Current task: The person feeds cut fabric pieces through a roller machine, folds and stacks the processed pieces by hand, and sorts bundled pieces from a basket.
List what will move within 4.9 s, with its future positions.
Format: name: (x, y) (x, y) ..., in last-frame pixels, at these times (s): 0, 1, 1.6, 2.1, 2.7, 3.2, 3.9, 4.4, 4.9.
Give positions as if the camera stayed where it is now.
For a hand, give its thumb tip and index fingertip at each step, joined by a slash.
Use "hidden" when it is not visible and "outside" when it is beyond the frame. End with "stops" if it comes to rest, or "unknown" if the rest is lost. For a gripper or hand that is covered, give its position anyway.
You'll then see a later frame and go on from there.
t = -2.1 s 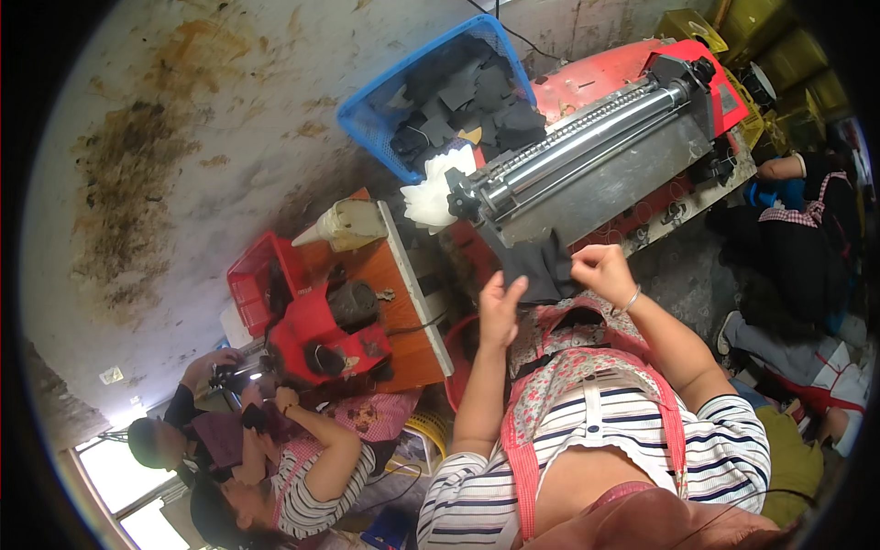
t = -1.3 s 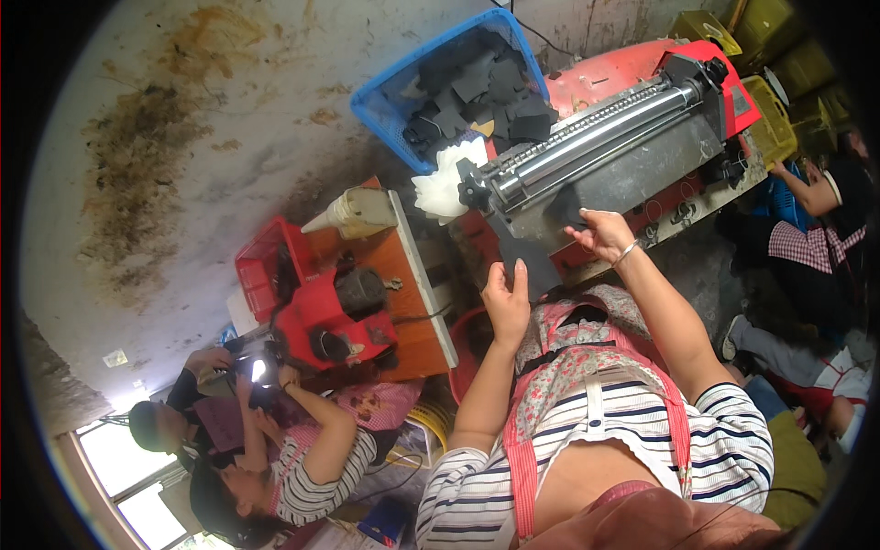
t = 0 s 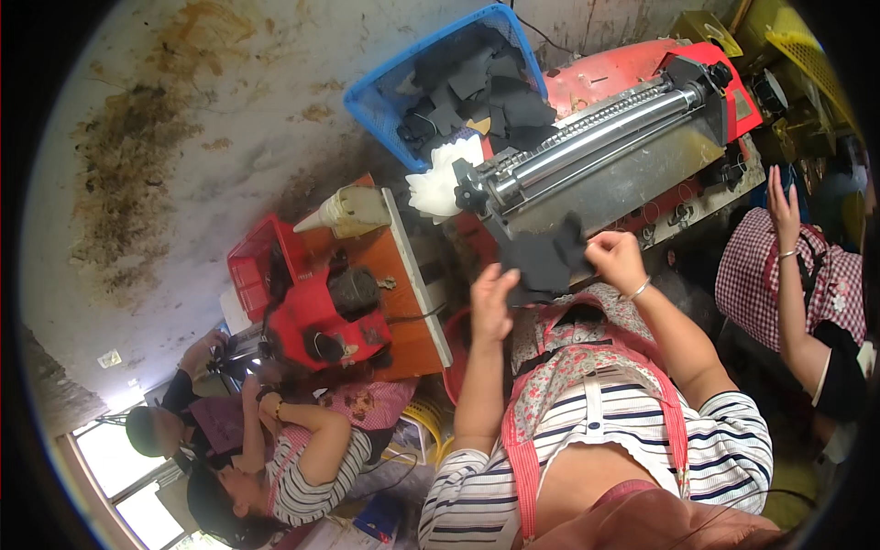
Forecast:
stack of black fabric pieces: (533, 264) (556, 270) (555, 268) (542, 269) (533, 270) (521, 282) (533, 274) (542, 250) (553, 250)
black fabric piece: hidden hidden hidden hidden (583, 192) (468, 181) hidden hidden hidden
left hand: (517, 270)/(520, 263) (544, 269)/(541, 266) (564, 278)/(565, 275) (542, 267)/(540, 276) (524, 272)/(522, 279) (510, 284)/(505, 296) (530, 271)/(529, 282) (531, 258)/(526, 274) (553, 249)/(549, 264)
right hand: (586, 249)/(583, 249) (573, 268)/(573, 249) (574, 284)/(573, 269) (595, 219)/(588, 221) (601, 205)/(594, 208) (482, 211)/(471, 180) (542, 283)/(545, 265) (590, 213)/(589, 220) (577, 247)/(575, 239)

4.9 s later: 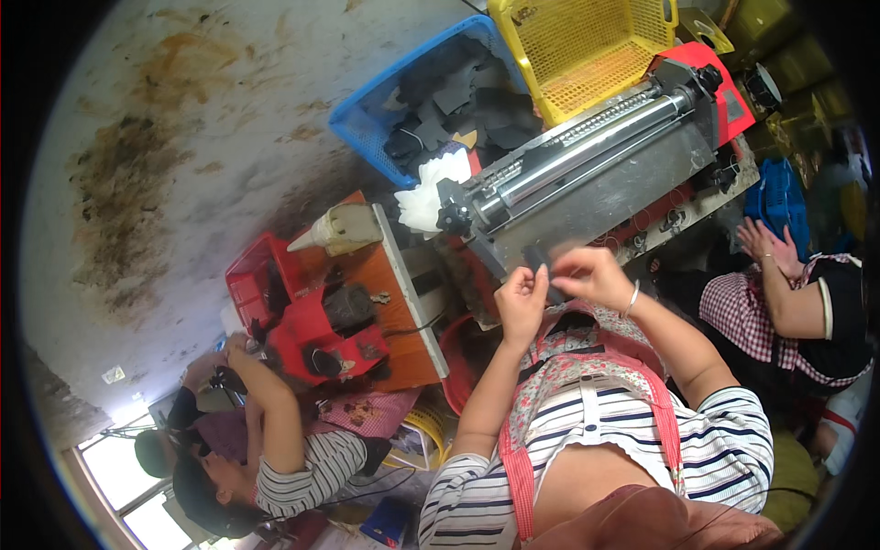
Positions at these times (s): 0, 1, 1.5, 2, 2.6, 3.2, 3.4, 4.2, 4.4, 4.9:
stack of black fabric pieces: (540, 269) (539, 271) (538, 268) (527, 270) (527, 282) (523, 286) (525, 291) (553, 276) (551, 278) (543, 273)
black fabric piece: hidden hidden (557, 239) (541, 249) (568, 188) hidden hidden hidden hidden hidden
left hand: (541, 268)/(537, 283) (531, 275)/(530, 283) (530, 268)/(530, 278) (522, 271)/(519, 284) (516, 284)/(511, 296) (515, 288)/(514, 303) (517, 294)/(516, 309) (563, 284)/(561, 287) (557, 284)/(556, 287) (539, 276)/(536, 286)
right hand: (564, 266)/(563, 258) (581, 252)/(579, 251) (576, 228)/(582, 223) (578, 223)/(576, 213) (585, 206)/(592, 182) (508, 149)/(513, 136) (507, 122)/(505, 117) (572, 288)/(570, 280) (571, 281)/(571, 278) (589, 209)/(584, 207)

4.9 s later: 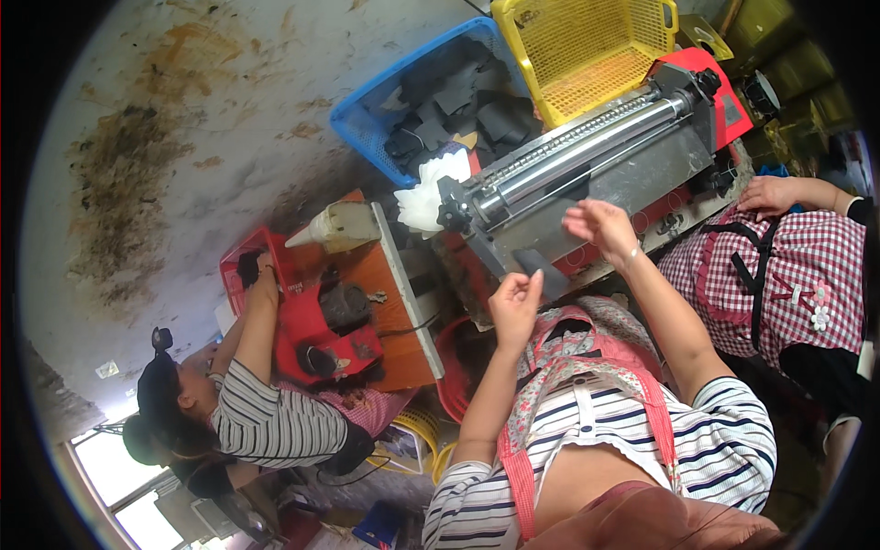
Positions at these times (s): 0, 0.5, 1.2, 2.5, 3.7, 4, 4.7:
stack of black fabric pieces: (542, 274) (550, 269) (551, 265) (530, 289) (528, 281) (574, 241) hidden
left hand: (537, 276)/(534, 286) (560, 268)/(559, 278) (558, 271)/(559, 275) (521, 277)/(521, 290) (513, 267)/(516, 279) (548, 317)/(545, 304) (538, 305)/(541, 309)
right hand: (588, 210)/(582, 209) (574, 276)/(569, 268) (569, 273)/(567, 264) (570, 261)/(564, 262) (589, 220)/(580, 217) (584, 236)/(573, 238) (542, 309)/(541, 297)

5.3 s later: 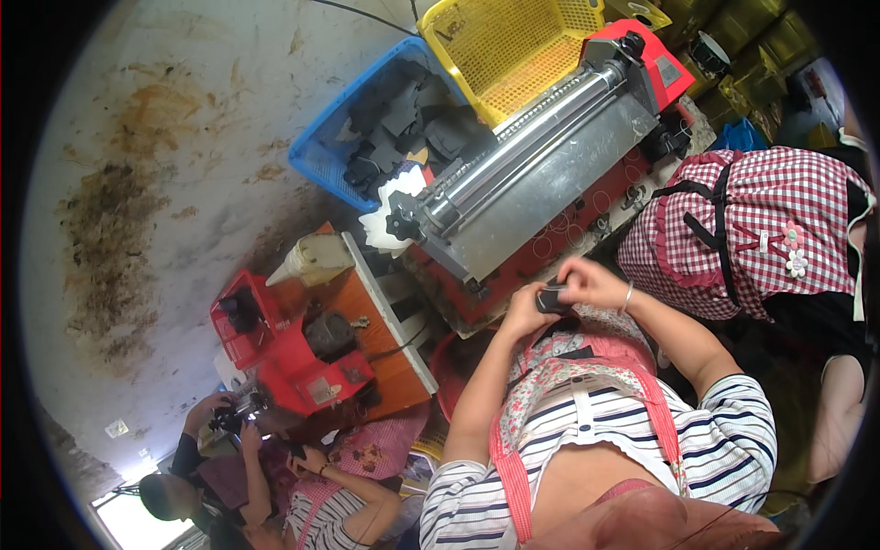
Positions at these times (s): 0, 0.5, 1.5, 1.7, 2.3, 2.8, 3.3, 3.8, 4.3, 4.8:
thick stack of black fabric pieces: (553, 300) (539, 285) (541, 301) (518, 300) (565, 264) (542, 292) (521, 258) (529, 255) (499, 289) (503, 286)
black fabric piece: hidden hidden hidden hidden hidden hidden hidden hidden (521, 242) (511, 184)
left hand: (559, 315)/(545, 286) (555, 301)/(538, 285) (530, 300)/(532, 290) (500, 301)/(509, 302) (497, 286)/(490, 283) (527, 276)/(540, 270) (517, 262)/(518, 256) (530, 259)/(530, 253) (494, 306)/(513, 272) (508, 286)/(511, 264)
right hand: (567, 285)/(571, 276) (555, 263)/(554, 241) (547, 285)/(544, 272) (539, 289)/(551, 275) (556, 241)/(564, 229) (527, 268)/(524, 255) (529, 274)/(532, 259) (547, 255)/(547, 249) (539, 233)/(537, 235) (538, 209)/(534, 206)

